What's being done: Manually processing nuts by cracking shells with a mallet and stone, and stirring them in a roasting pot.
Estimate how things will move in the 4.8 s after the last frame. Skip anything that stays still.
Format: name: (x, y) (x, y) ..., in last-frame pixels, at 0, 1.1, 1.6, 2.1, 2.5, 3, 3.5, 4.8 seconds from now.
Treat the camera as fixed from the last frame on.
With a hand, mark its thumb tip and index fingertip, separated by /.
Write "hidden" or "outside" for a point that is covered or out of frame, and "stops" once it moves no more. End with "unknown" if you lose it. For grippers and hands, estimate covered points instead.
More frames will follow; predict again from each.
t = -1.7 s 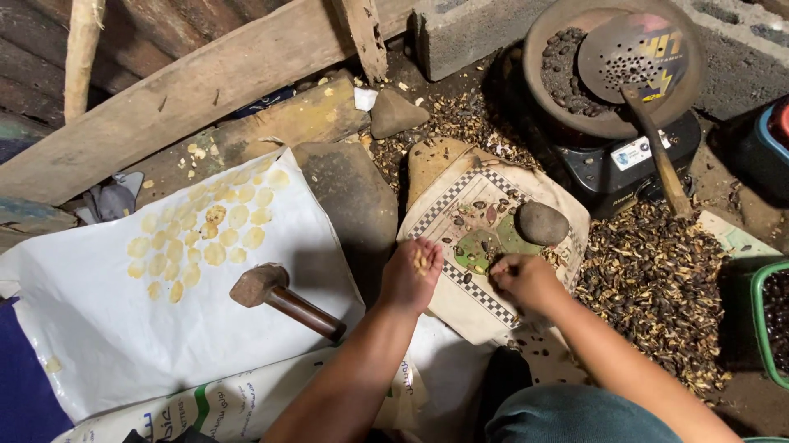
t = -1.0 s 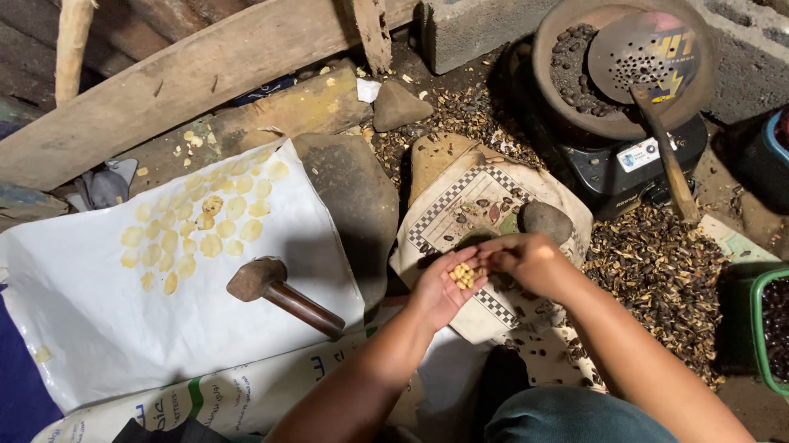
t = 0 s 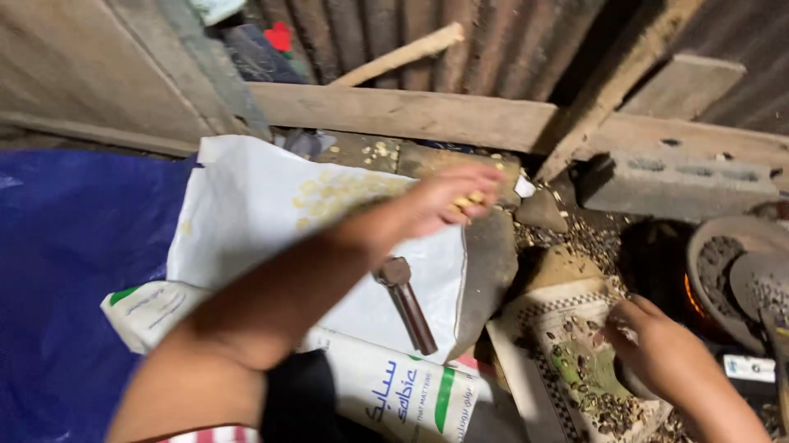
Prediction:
metal-headed mallet: (404, 299) (423, 246) (405, 246) (393, 252) (396, 246) (390, 225) (382, 239) (360, 224)
left hand: (485, 190)/(502, 181) (373, 243)/(368, 235) (359, 249)/(355, 243) (360, 250)/(357, 245) (344, 248)/(338, 248) (355, 242)/(349, 241) (336, 247)/(334, 244) (317, 244)/(314, 243)
right hand: (606, 343)/(605, 331) (412, 262)/(419, 250) (394, 257)/(416, 257) (386, 263)/(403, 269) (387, 254)/(410, 254) (382, 241)/(393, 243) (375, 245)/(396, 244) (352, 233)/(368, 233)

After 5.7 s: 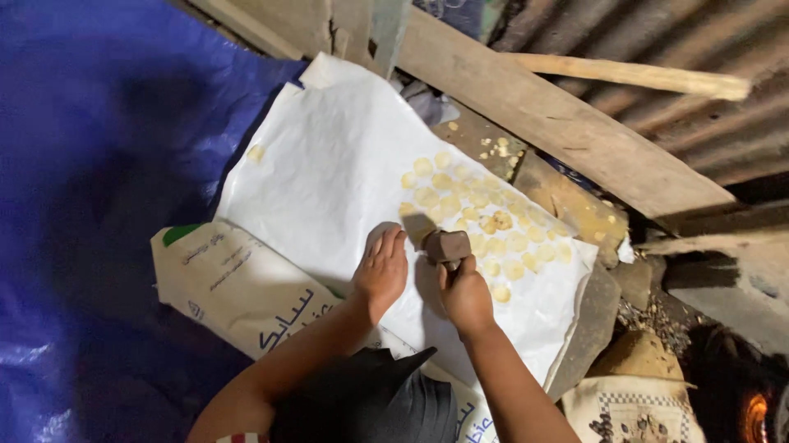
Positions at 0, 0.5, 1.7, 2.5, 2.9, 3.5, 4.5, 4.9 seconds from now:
metal-headed mallet: (450, 256) (493, 359) (494, 348) (488, 287) (486, 294) (553, 275) (503, 263) (461, 274)
left hand: (403, 251)/(405, 233) (413, 269)/(421, 263) (443, 288)/(458, 281) (438, 285)/(439, 273) (415, 281)/(416, 271) (453, 268)/(445, 264) (433, 270)/(438, 259) (415, 269)/(414, 248)
right hand: (441, 270)/(459, 272) (482, 373)/(502, 362) (484, 360)/(504, 346) (477, 298)/(494, 304) (474, 303)/(492, 307) (522, 282)/(536, 288) (488, 277)/(500, 283) (451, 285)/(472, 284)

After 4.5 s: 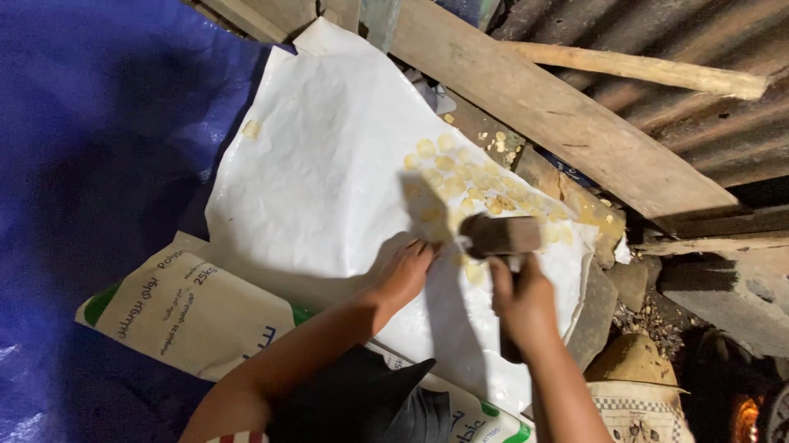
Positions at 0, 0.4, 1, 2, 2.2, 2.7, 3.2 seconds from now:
metal-headed mallet: (508, 252) (464, 264) (460, 250) (445, 251) (484, 245) (437, 271) (453, 283)
left hand: (435, 260)/(440, 248) (416, 259)/(415, 237) (406, 250)/(416, 232) (398, 272)/(407, 260) (419, 261)/(419, 240) (387, 256)/(396, 231) (411, 272)/(405, 233)
right hand: (493, 267)/(505, 273) (453, 275)/(474, 274) (453, 257)/(468, 264) (438, 263)/(455, 266) (472, 254)/(481, 254) (429, 281)/(451, 281) (444, 299)/(462, 300)

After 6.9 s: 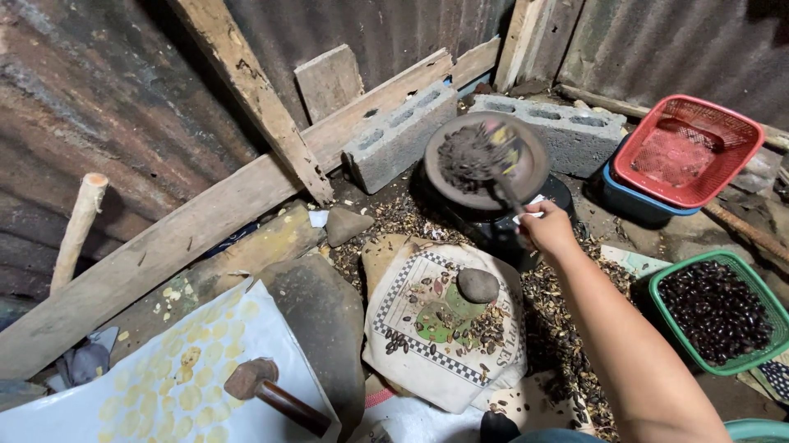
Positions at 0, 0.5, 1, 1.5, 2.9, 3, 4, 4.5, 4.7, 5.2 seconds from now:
round grey stone: (477, 285) (477, 285) (477, 285) (477, 285) (474, 344) (475, 339) (438, 304) (431, 305) (417, 310) (428, 316)
right hand: (518, 219)/(523, 213) (528, 230)/(529, 219) (534, 218)/(542, 212) (408, 330)/(402, 311) (476, 352)/(478, 326) (471, 345)/(479, 325) (441, 314)/(443, 292) (438, 315)/(435, 292) (423, 320)/(417, 298) (432, 329)/(427, 307)

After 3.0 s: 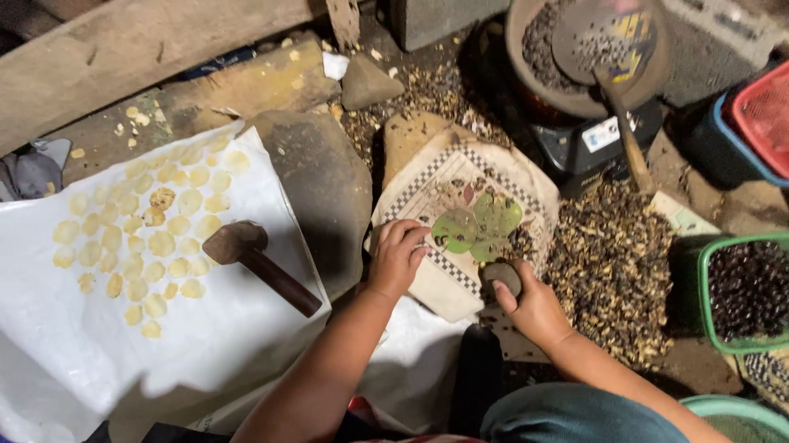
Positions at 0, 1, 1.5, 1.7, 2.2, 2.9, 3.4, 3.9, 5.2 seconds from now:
round grey stone: (501, 278) (476, 231) (470, 232) (451, 234) (462, 242) (458, 226) (438, 231) (440, 226) (428, 232)
left hand: (430, 249)/(432, 230) (431, 244)/(432, 230) (447, 244)/(441, 232) (436, 245)/(432, 220) (439, 243)/(435, 234) (422, 237)/(425, 225) (420, 236)/(420, 219) (414, 232)/(417, 219) (418, 241)/(414, 222)
right hand: (496, 284)/(510, 264) (475, 245)/(483, 218) (473, 246)/(477, 217) (454, 247)/(454, 220) (461, 260)/(461, 232) (455, 242)/(460, 217) (445, 242)/(440, 216) (447, 248)/(440, 222) (436, 243)/(429, 219)

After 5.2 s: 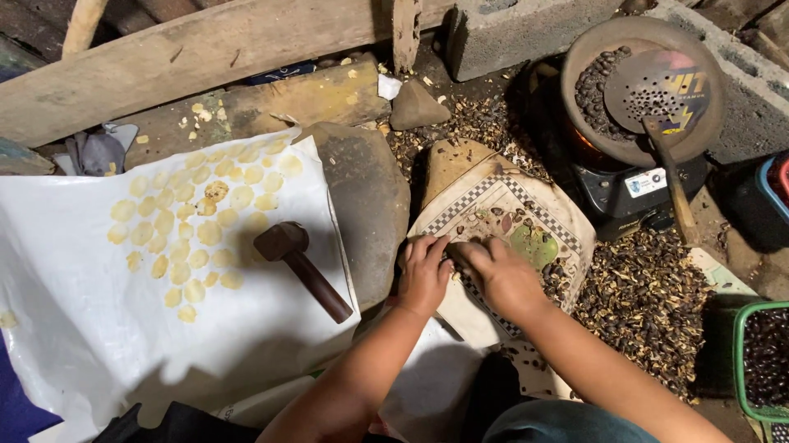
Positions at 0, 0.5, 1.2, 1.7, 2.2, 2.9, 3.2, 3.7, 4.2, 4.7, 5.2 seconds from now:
round grey stone: (462, 255) (468, 254) (468, 241) (450, 248) (455, 248) (524, 220) stops
left hand: (451, 262)/(450, 243) (451, 259)/(449, 252) (442, 256)/(441, 249) (447, 273)/(429, 236) (447, 279)/(438, 246) (486, 349)/(485, 332) (502, 379)/(504, 367) (499, 399)/(505, 388) (481, 405)/(489, 390) (451, 280)/(461, 277) (455, 266)/(456, 261)
right hand: (472, 266)/(468, 241) (474, 271)/(470, 243) (473, 258)/(474, 234) (459, 265)/(453, 238) (471, 268)/(459, 245) (605, 285)/(609, 288) (570, 300)/(569, 298) (548, 305)/(549, 300) (516, 277)/(510, 275) (531, 272)/(527, 269) (515, 297)/(511, 291)

